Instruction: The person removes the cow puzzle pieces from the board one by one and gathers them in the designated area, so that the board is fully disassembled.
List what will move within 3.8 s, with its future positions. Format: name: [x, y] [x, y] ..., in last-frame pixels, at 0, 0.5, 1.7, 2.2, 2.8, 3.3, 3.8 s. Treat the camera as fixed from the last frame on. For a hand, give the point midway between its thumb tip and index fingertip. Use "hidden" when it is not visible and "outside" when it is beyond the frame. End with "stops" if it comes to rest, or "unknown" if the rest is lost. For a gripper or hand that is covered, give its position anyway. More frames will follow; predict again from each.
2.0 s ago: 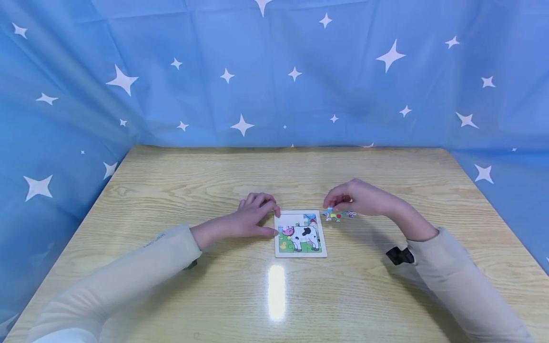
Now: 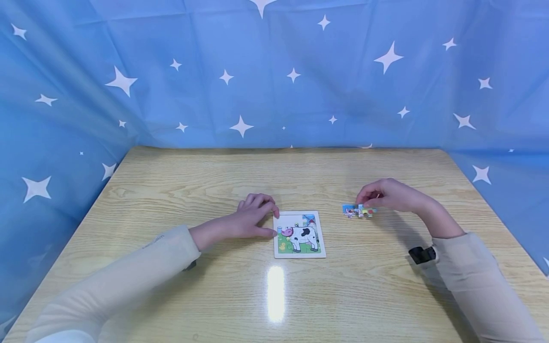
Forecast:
right hand: [367, 207] [367, 206] [366, 205] [357, 207] [344, 209] [334, 210] [326, 214]

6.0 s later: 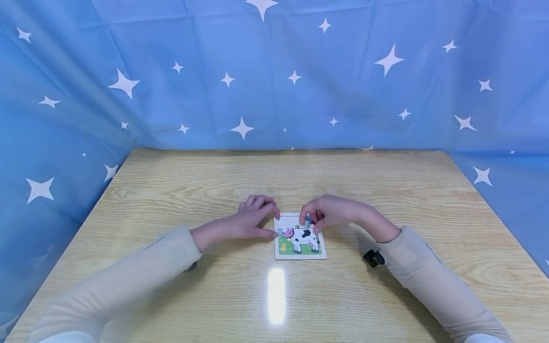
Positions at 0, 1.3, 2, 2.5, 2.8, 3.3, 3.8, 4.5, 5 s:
blue corner puzzle piece with barn: [309, 221] [311, 220] [324, 218] [338, 216] [347, 215] [358, 214] [370, 216] [383, 216] [383, 216]
right hand: [314, 230] [319, 219] [334, 215] [343, 212] [351, 212] [361, 209] [375, 210] [386, 207] [388, 210]

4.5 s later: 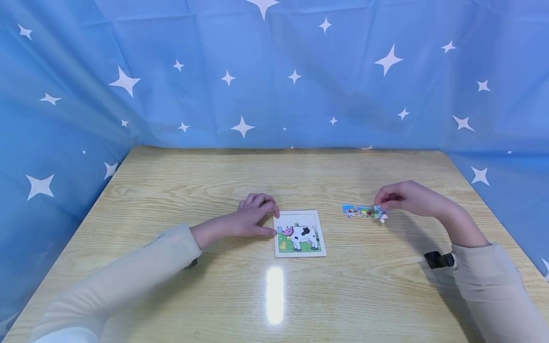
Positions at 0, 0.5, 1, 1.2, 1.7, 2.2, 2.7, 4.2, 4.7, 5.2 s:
right hand: [385, 206] [386, 208] [385, 208] [385, 208] [383, 209] [373, 210] [356, 214] [315, 223] [306, 228] [299, 230]

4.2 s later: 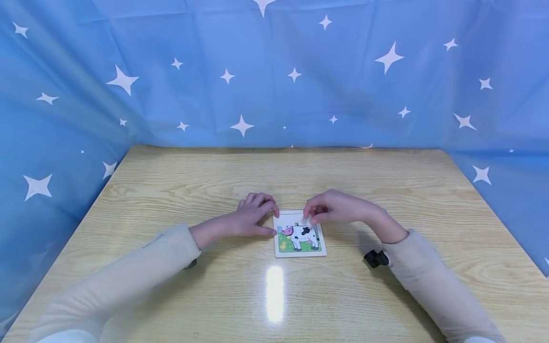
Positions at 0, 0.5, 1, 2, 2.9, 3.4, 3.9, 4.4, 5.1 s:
puzzle piece with pink cow snout: [285, 231] [285, 231] [285, 231] [286, 231] [287, 233] [294, 231] [306, 232] [318, 233] [333, 232]
right hand: [315, 223] [306, 228] [299, 230] [297, 235] [295, 236] [304, 233] [315, 233] [327, 232] [341, 230]

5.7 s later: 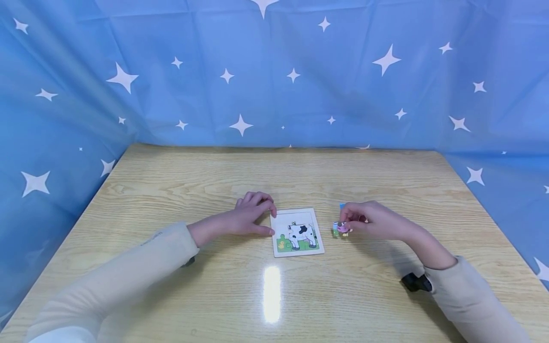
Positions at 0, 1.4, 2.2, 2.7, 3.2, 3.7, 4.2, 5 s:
puzzle piece with pink cow snout: [341, 230] [351, 224] [350, 223] [348, 223] hidden hidden hidden hidden
right hand: [351, 227] [360, 220] [361, 220] [355, 221] [341, 225] [327, 226] [318, 226] [306, 228]

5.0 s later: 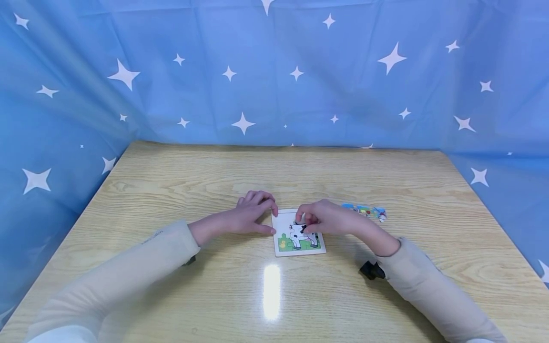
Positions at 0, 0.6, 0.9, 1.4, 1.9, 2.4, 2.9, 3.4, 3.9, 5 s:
white puzzle piece with cow body: [297, 229] [297, 230] [297, 229] [297, 229] [297, 229] [296, 228] [298, 227] [302, 226] [312, 225] [346, 222]
right hand: [307, 228] [306, 230] [306, 231] [305, 230] [304, 230] [304, 228] [307, 226] [311, 221] [321, 220] [354, 216]

